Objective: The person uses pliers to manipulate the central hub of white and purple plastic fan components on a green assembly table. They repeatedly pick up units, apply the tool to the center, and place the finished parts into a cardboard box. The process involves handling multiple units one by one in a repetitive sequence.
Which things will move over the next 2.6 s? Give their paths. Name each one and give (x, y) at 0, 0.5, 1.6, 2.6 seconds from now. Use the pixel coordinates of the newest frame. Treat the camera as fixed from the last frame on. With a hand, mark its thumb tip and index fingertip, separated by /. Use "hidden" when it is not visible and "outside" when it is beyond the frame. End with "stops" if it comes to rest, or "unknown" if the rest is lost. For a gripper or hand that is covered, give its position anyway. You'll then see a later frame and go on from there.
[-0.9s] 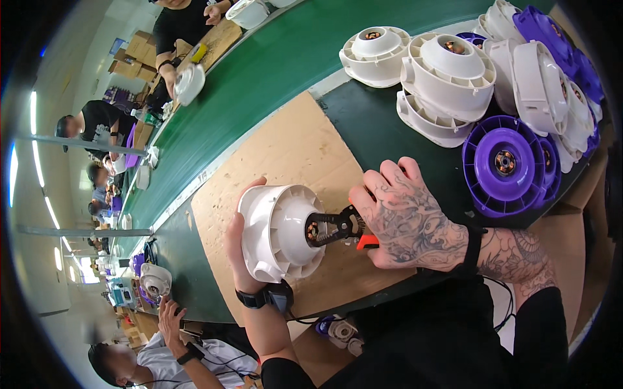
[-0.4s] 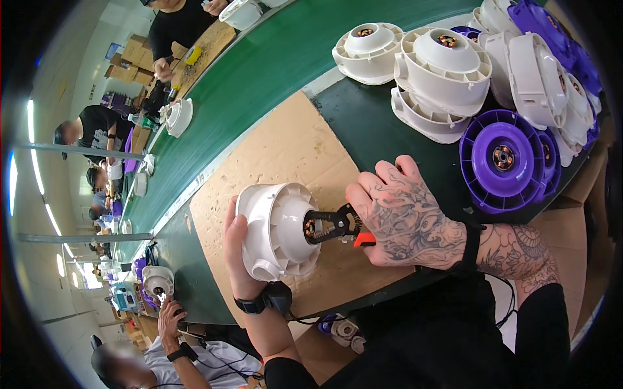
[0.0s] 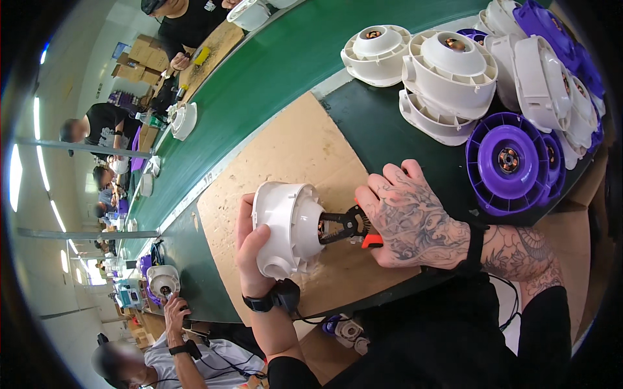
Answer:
white plastic fan housing: (287, 230) (285, 229) (289, 217) (289, 216)
left hand: (262, 226)/(260, 187) (252, 225)/(266, 198) (255, 226)/(258, 201) (245, 220)/(250, 198)

